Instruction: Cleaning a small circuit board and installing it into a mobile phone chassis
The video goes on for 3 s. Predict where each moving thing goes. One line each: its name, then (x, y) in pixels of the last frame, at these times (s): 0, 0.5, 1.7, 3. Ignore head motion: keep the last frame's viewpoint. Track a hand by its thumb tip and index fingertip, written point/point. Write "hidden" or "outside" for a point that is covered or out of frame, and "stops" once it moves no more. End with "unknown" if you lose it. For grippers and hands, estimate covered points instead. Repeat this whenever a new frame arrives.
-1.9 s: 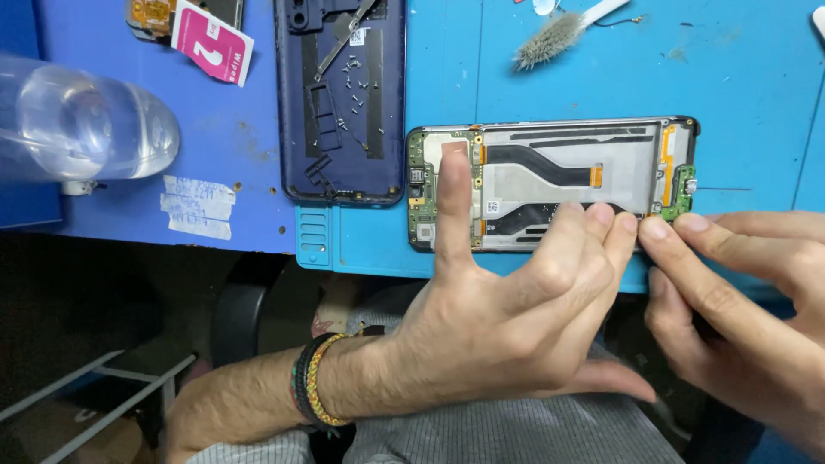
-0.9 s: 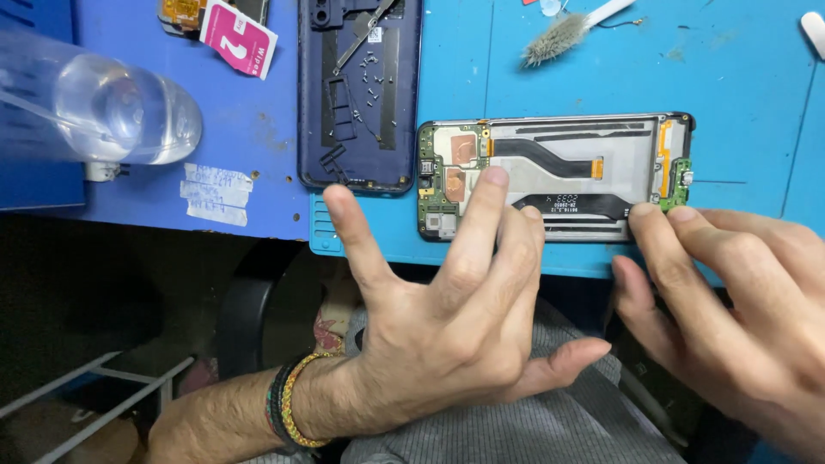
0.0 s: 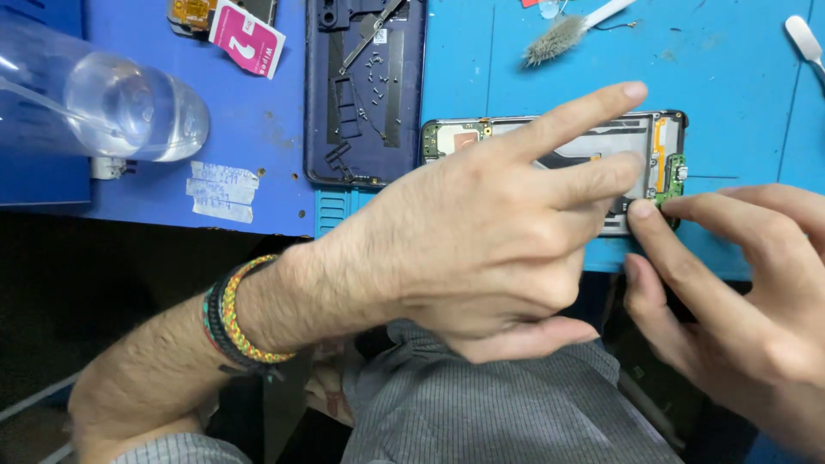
open phone chassis: (565, 157) (559, 155) (552, 170) (545, 168)
left hand: (600, 346)/(552, 234) (662, 370)/(607, 210) (677, 341)/(636, 200) (609, 287)/(627, 201)
right hand: (636, 246)/(636, 209) (642, 250)/(639, 210) (695, 267)/(652, 204) (648, 270)/(649, 217)

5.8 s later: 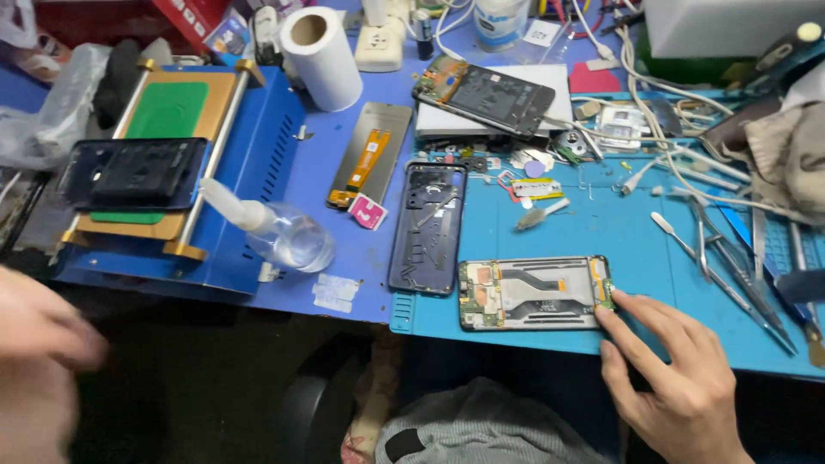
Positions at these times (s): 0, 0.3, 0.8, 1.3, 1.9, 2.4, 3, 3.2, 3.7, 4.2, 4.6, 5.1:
open phone chassis: (535, 294) (531, 292) (541, 292) (543, 291) (479, 274) stops
black plastic speaker cover: hidden outside outside (538, 449) (616, 282) (610, 283) (613, 289) (610, 290) (613, 297) stops
right hand: (612, 335)/(601, 311) (604, 339)/(598, 311) (614, 340)/(601, 312) (614, 341)/(603, 312) (613, 337)/(616, 332) (611, 342)/(610, 326) (613, 346)/(612, 328) (611, 348)/(611, 325) (607, 358)/(613, 333) (627, 370)/(622, 340) (652, 356)/(643, 334) (641, 330)/(620, 317)

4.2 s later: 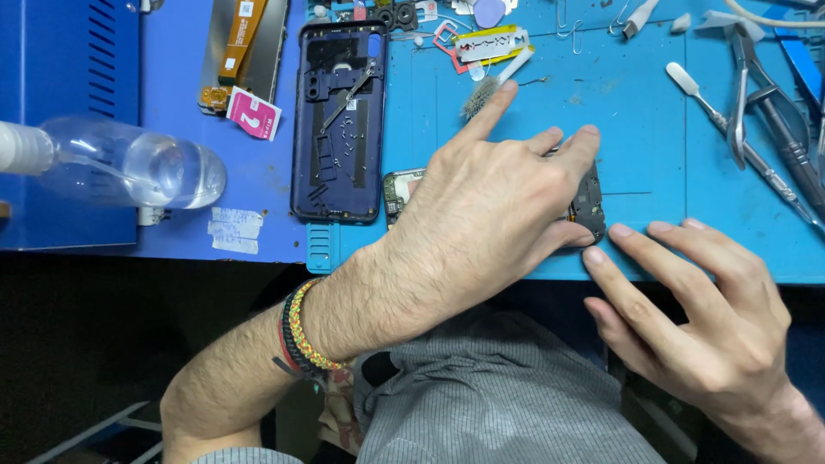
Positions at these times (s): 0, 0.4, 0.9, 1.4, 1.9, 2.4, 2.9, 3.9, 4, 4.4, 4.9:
open phone chassis: (401, 191) (403, 194) (403, 190) (403, 190) (410, 209) (420, 207) (419, 209) (410, 196) (410, 198) (416, 203) (424, 209)
black plastic speaker cover: (588, 200) (588, 204) (588, 202) (586, 205) (586, 155) hidden hidden hidden hidden hidden hidden
left hand: (586, 241)/(588, 129) (589, 236)/(571, 137) (592, 227)/(562, 164) (593, 235)/(572, 128) (591, 221)/(548, 165) (585, 179)/(575, 183) (627, 169)/(606, 192) (587, 217)/(562, 172) (582, 196)/(572, 183) (578, 176)/(575, 196) (616, 163)/(620, 193)
right hand: (596, 297)/(594, 258) (632, 275)/(623, 247) (622, 243)/(593, 229) (623, 258)/(590, 233) (663, 258)/(597, 229) (654, 244)/(606, 228) (640, 238)/(611, 227) (650, 237)/(593, 218) (645, 236)/(593, 219) (647, 235)/(599, 222) (627, 231)/(607, 234)

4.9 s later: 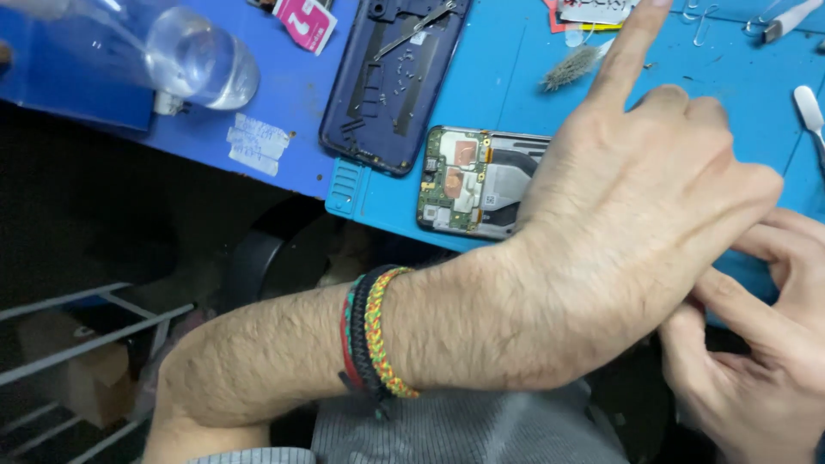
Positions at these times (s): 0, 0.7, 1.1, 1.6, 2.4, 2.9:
open phone chassis: (477, 183) (476, 175) (470, 173) (477, 175) (549, 177) (553, 172)
black plastic speaker cover: hidden (657, 217) (661, 217) (665, 216) (651, 192) (663, 169)
left hand: (716, 195)/(705, 229) (635, 228)/(644, 205) (618, 235)/(638, 210) (646, 243)/(646, 183) (585, 254)/(592, 245) (629, 247)/(647, 229)
right hand: (691, 269)/(668, 266) (715, 284)/(655, 239) (712, 294)/(653, 236) (724, 293)/(660, 248) (752, 274)/(695, 255) (716, 263)/(664, 245)

